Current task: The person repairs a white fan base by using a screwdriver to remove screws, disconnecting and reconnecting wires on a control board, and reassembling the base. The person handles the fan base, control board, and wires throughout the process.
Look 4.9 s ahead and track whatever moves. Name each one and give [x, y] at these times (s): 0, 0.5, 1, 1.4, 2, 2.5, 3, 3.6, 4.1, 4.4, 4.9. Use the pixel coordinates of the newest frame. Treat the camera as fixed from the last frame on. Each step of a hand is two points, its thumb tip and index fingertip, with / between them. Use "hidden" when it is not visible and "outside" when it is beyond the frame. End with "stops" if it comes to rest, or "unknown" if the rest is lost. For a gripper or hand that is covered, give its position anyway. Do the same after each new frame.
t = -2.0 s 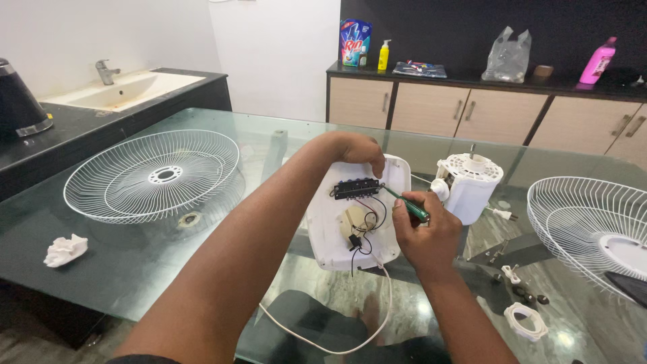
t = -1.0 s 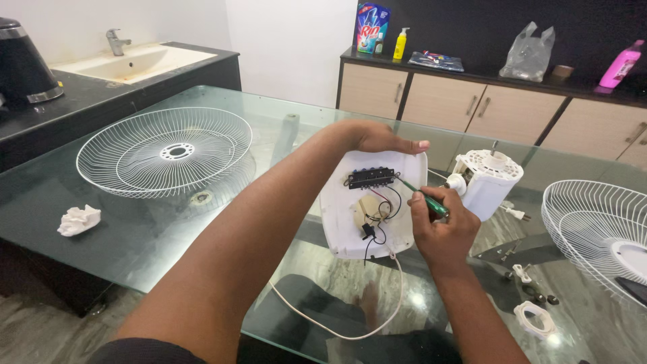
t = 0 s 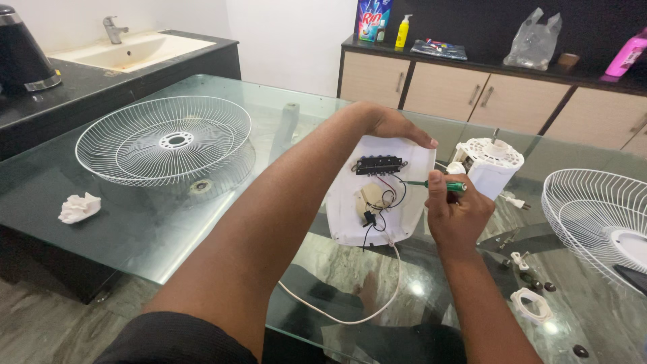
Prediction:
right hand: [434, 170]/[433, 184] [440, 175]/[438, 171] [438, 181]/[436, 176] [437, 179]/[436, 175] [436, 172]/[433, 177] [433, 170]/[433, 177] [431, 170]/[432, 177] [437, 170]/[433, 180] [431, 174]/[430, 175] stops

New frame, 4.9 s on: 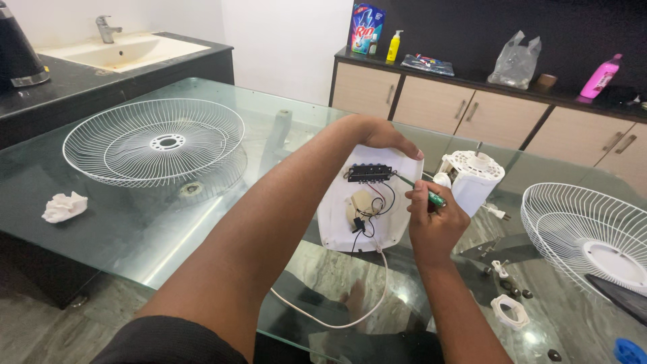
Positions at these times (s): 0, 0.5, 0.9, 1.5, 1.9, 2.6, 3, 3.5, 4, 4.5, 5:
left hand: [419, 160]/[400, 162] [420, 160]/[399, 160] [421, 160]/[400, 159] [421, 163]/[398, 159] [387, 169]/[388, 165] [400, 168]/[393, 163] stops
right hand: [418, 182]/[418, 185] [418, 183]/[420, 183] [419, 183]/[420, 181] [416, 183]/[416, 179] [418, 182]/[434, 183] [421, 180]/[435, 188] [415, 192]/[426, 188] [418, 183]/[422, 198] stops

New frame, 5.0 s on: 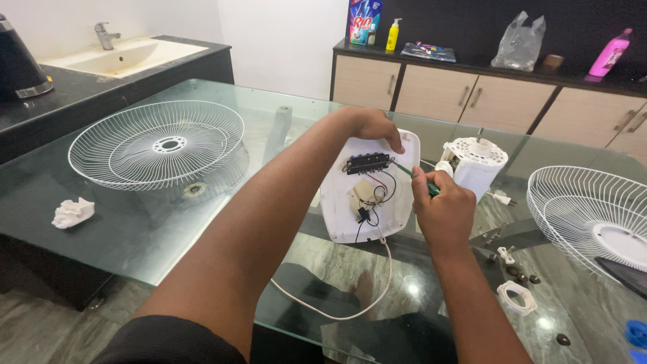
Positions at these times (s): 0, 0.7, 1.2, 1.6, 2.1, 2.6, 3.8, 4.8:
right hand: [413, 171]/[418, 185] [410, 173]/[417, 183] [407, 175]/[416, 171] [409, 173]/[412, 189] [399, 177]/[412, 177] [403, 181]/[416, 187] [412, 178]/[418, 178] [408, 181]/[413, 175]

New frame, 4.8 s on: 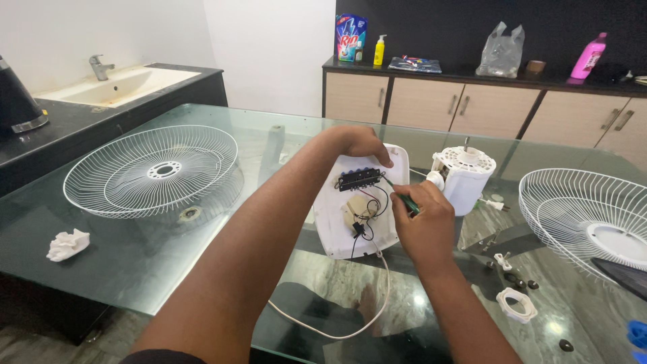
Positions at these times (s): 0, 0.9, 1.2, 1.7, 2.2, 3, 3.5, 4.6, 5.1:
green-handled screwdriver: [404, 198] [403, 198] [402, 198] [403, 196] [403, 199] [400, 197] [400, 198] [402, 200] [394, 206]
white fan base: [359, 201] [359, 201] [360, 201] [360, 202] [359, 202] [359, 202] [360, 202] [368, 208] [373, 207]
left hand: [388, 168]/[375, 160] [389, 168]/[377, 160] [390, 166]/[379, 161] [391, 166]/[381, 162] [388, 166]/[378, 162] [388, 165]/[384, 161] [388, 166]/[378, 160] [398, 172]/[383, 163] [401, 171]/[386, 164]
right hand: [392, 196]/[397, 190] [399, 187]/[406, 193] [394, 198]/[396, 190] [394, 194]/[399, 191] [395, 190]/[400, 191] [391, 194]/[398, 188] [393, 200]/[396, 189] [389, 193]/[399, 184] [378, 202]/[385, 200]

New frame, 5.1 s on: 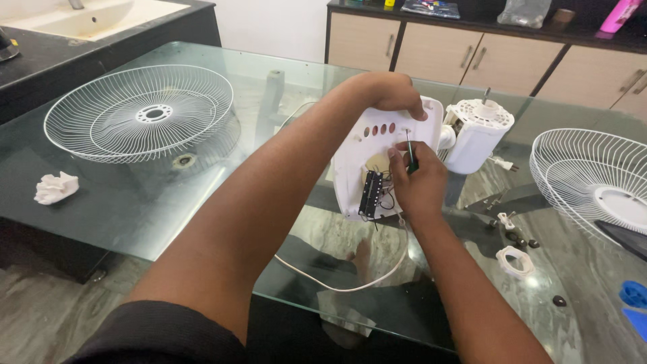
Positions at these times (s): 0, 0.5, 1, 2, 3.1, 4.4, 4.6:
green-handled screwdriver: [410, 157] [392, 170] [382, 187] [406, 173] [400, 177] [445, 133] [456, 136]
white fan base: [385, 158] [384, 157] [373, 160] [371, 133] stops
black switch control board: [371, 194] [371, 194] [369, 209] [407, 193] [393, 196] [418, 140] [426, 138]
left hand: [420, 119]/[402, 111] [417, 119]/[405, 114] [401, 121]/[385, 107] [358, 201]/[368, 187] [363, 197]/[374, 182] [452, 253]/[466, 245] [467, 233]/[476, 228]
right hand: [393, 152]/[401, 150] [375, 171]/[384, 169] [375, 198]/[371, 190] [390, 178]/[399, 186] [390, 187]/[392, 189] [422, 140]/[421, 140] [433, 142]/[431, 141]

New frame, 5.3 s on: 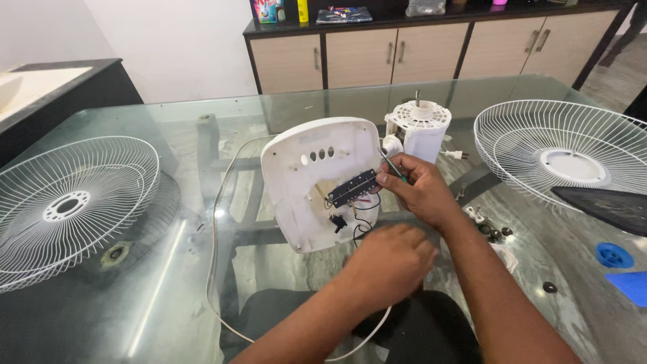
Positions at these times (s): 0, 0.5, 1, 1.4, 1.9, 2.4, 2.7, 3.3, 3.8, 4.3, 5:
green-handled screwdriver: [395, 170] [364, 174] [397, 180] [394, 218] [407, 237] hidden hidden hidden hidden hidden hidden
black switch control board: [353, 188] [341, 209] [337, 196] [341, 198] [338, 198] [332, 191] [327, 190] [331, 201] [354, 272] stops
thin black wire: [361, 224] [361, 224] [361, 224] [361, 224] [361, 224] [353, 233] [351, 216] [366, 207] [356, 202] [349, 216] [352, 211]
left hand: [425, 266]/[423, 255] [337, 217]/[324, 189] [332, 208]/[327, 197] [336, 208]/[331, 200] [336, 206]/[328, 196] [331, 198]/[321, 192] [326, 197]/[317, 191] [333, 207]/[322, 191] [344, 203]/[346, 190] [340, 205]/[346, 194] [334, 207]/[333, 204]
right hand: [380, 178]/[381, 177] [358, 185]/[358, 187] [393, 184]/[395, 189] [394, 228]/[401, 220] [388, 213]/[395, 210] [356, 244]/[337, 239] [353, 229]/[350, 222] [365, 202]/[366, 191] [354, 213]/[355, 216] [348, 225]/[351, 226] [357, 225]/[359, 224]

